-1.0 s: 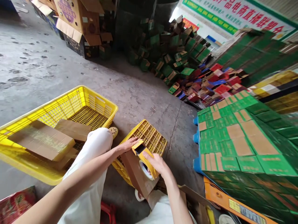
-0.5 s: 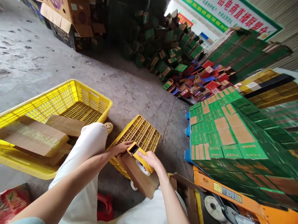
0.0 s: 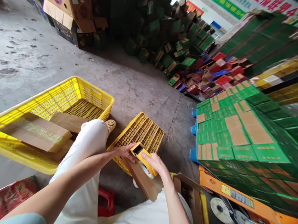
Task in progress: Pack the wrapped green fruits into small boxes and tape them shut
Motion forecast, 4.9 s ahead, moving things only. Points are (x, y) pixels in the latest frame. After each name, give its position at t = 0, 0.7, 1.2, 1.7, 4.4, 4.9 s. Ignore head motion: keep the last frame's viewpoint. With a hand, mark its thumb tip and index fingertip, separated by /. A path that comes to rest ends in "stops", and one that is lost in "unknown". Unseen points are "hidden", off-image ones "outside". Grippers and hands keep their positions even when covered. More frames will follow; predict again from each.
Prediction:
yellow tape dispenser: (143, 159) (145, 161) (146, 164) (146, 165) hidden (146, 169)
right hand: (141, 153)/(145, 163) (144, 157)/(148, 166) (143, 159)/(148, 167) (144, 160)/(149, 168) unknown

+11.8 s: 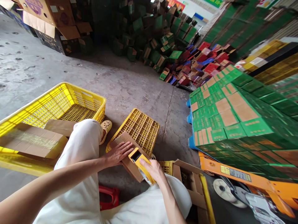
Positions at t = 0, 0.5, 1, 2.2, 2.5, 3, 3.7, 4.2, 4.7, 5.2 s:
yellow tape dispenser: (142, 164) (142, 165) (145, 169) (147, 173) (147, 173) (147, 172) (149, 177) (143, 167) (142, 166) (145, 168)
small brown cardboard box: (130, 156) (130, 155) (131, 156) (131, 157) (131, 156) (131, 157) (131, 156) (127, 148) stops
left hand: (123, 165)/(134, 148) (124, 163)/(133, 148) (123, 164)/(135, 152) (126, 166)/(137, 153) (127, 167)/(137, 154) (128, 168)/(137, 153) (127, 168)/(138, 155) (126, 157)/(135, 149) (130, 167)/(138, 151) (130, 167)/(138, 151)
right hand: (141, 159)/(144, 168) (143, 163)/(147, 171) (145, 166)/(149, 173) (147, 168)/(150, 176) (148, 170)/(150, 177) (148, 169)/(151, 177) (150, 172)/(152, 181) (143, 162)/(145, 171) (142, 162)/(145, 171) (144, 164)/(148, 172)

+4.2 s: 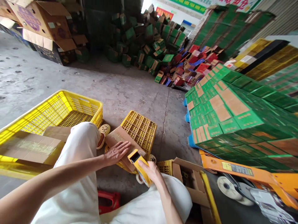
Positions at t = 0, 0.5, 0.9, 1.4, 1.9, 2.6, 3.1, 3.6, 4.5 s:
yellow tape dispenser: (140, 166) (139, 165) (142, 166) (142, 169) (145, 172) (145, 175) (146, 176) (149, 180) (152, 183)
left hand: (123, 157)/(131, 148) (128, 168)/(135, 150) (128, 167)/(134, 150) (128, 169)/(134, 151) (127, 168)/(135, 154) (128, 167)/(135, 154) (130, 170)/(138, 158) (129, 170)/(139, 160) (130, 172)/(142, 163)
right hand: (139, 160)/(142, 169) (139, 160)/(142, 169) (141, 162)/(145, 170) (142, 164)/(144, 172) (145, 168)/(148, 174) (147, 171)/(149, 179) (146, 173)/(149, 178) (150, 177)/(154, 183) (152, 180)/(155, 186)

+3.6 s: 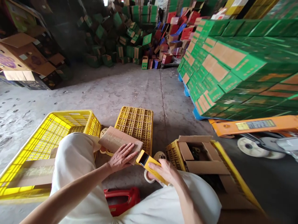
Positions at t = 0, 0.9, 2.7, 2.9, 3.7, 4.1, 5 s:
yellow tape dispenser: (151, 167) (155, 169) (127, 145) (122, 140) (129, 143) (129, 149) (129, 148)
small brown cardboard box: (121, 144) (120, 144) hidden (113, 149) (120, 150) stops
right hand: (151, 163)/(157, 169) (154, 166)/(159, 170) (123, 142)/(135, 149) (116, 134)/(126, 143) (123, 140)/(134, 149) (124, 149)/(136, 156) (125, 147)/(135, 153)

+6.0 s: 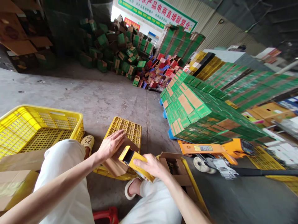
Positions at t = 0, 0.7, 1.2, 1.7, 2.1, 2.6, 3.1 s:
yellow tape dispenser: (136, 162) (136, 163) (138, 166) (139, 169) (144, 173) (146, 172) hidden
left hand: (123, 141)/(127, 135) (120, 174)/(127, 147) (120, 174)/(128, 150) (121, 171)/(128, 151) (119, 174)/(127, 152) (130, 179)/(133, 153) (128, 178)/(132, 151)
right hand: (132, 161)/(139, 167) (133, 162)/(141, 168) (136, 165)/(144, 170) (137, 168)/(145, 173) (141, 172)/(149, 176) (144, 170)/(149, 175) unknown

